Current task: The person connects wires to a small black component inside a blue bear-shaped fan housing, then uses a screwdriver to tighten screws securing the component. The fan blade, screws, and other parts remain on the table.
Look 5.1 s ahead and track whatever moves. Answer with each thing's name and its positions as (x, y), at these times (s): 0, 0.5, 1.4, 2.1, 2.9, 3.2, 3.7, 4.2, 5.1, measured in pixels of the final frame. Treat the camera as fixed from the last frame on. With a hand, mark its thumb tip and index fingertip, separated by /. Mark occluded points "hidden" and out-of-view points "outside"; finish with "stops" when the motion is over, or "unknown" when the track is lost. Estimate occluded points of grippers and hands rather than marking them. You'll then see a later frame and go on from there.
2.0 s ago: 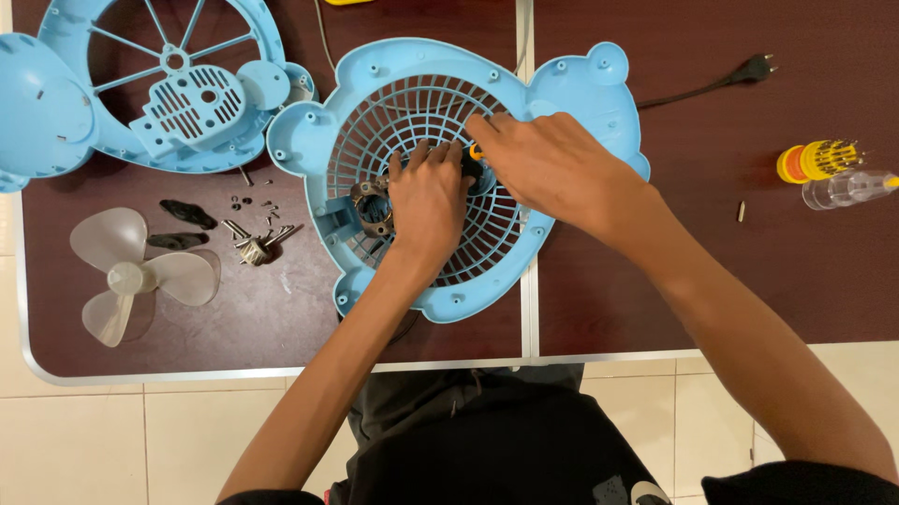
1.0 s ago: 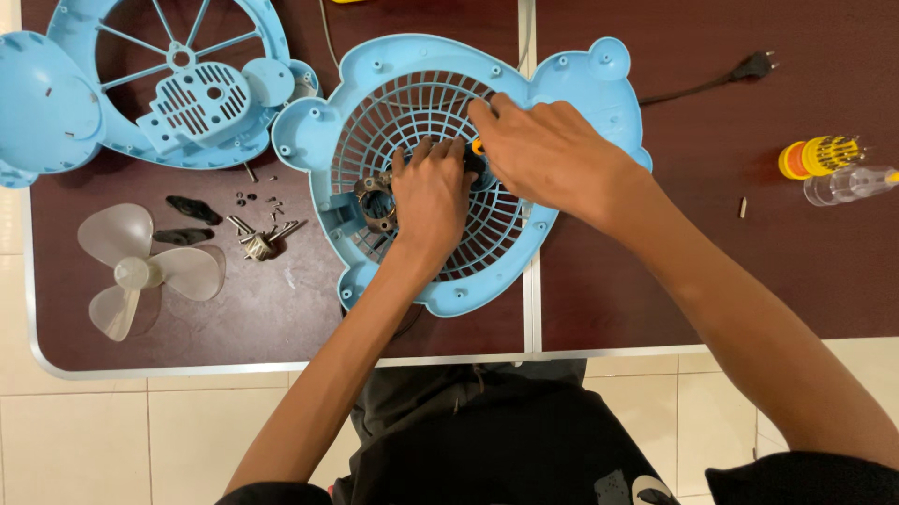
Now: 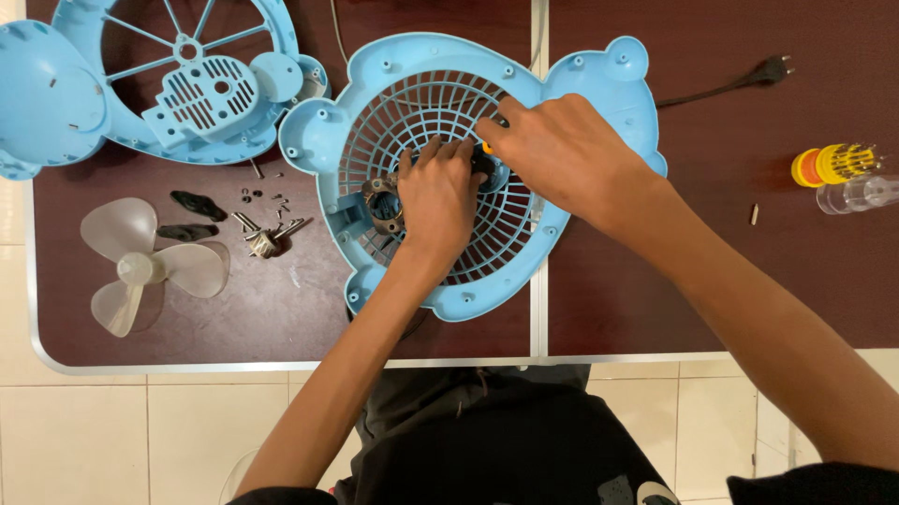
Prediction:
yellow and black screwdriver: (490, 143) (483, 148) (492, 149) (488, 147) (491, 145) (428, 162) (334, 208) (330, 202) (401, 162)
left hand: (477, 176)/(469, 146) (476, 177)/(470, 152) (476, 172)/(467, 153) (474, 178)/(466, 154) (455, 168)/(436, 125) (325, 167)/(318, 151) (314, 214)/(313, 205) (319, 212)/(316, 205) (302, 180)/(291, 173)
right hand: (530, 154)/(500, 125) (494, 153)/(507, 142) (489, 149)/(517, 150) (514, 161)/(509, 148) (497, 156)/(516, 143) (434, 178)/(443, 155) (344, 228)/(341, 201) (339, 220)/(334, 194) (398, 182)/(409, 168)

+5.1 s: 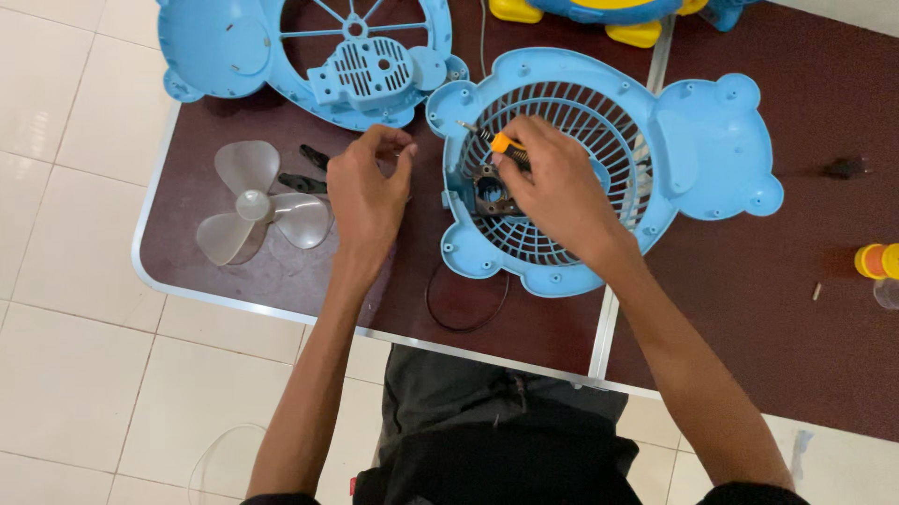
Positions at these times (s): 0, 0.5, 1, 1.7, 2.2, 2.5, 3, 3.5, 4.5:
yellow and black screwdriver: (501, 143) (587, 134) (581, 154) (575, 149) (581, 147) (583, 150) (584, 154) (575, 160) (562, 182)
left hand: (411, 145)/(403, 138) (558, 165)/(565, 150) (557, 162)/(561, 148) (555, 166)/(555, 145) (539, 180)/(552, 165) (545, 175)/(550, 168) (544, 183)/(546, 160) (543, 182)/(545, 158) (529, 211)/(515, 147)
right hand: (495, 159)/(506, 150) (580, 147)/(585, 134) (570, 166)/(580, 156) (569, 158)/(574, 148) (576, 156)/(576, 144) (578, 160)/(579, 144) (583, 166)/(582, 147) (574, 170)/(577, 160) (577, 194)/(565, 179)

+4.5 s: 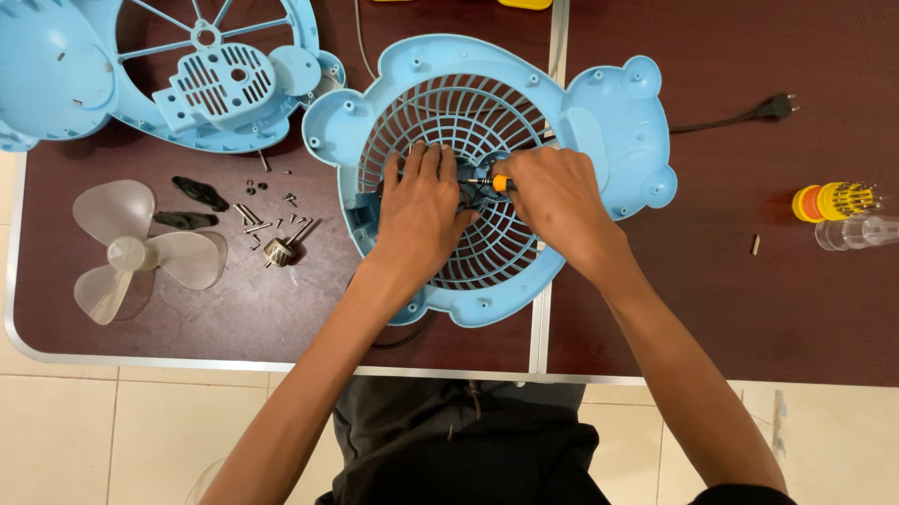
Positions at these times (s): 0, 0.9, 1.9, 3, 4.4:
yellow and black screwdriver: (501, 184) (498, 178) (498, 171) (531, 188) (518, 186)
left hand: (471, 218)/(445, 151) (471, 217)/(447, 151) (470, 212)/(447, 144) (477, 201)/(490, 183) (479, 205)/(496, 192)
right hand: (519, 195)/(504, 180) (505, 186)/(499, 173) (507, 185)/(499, 170) (529, 198)/(534, 178) (540, 194)/(524, 165)

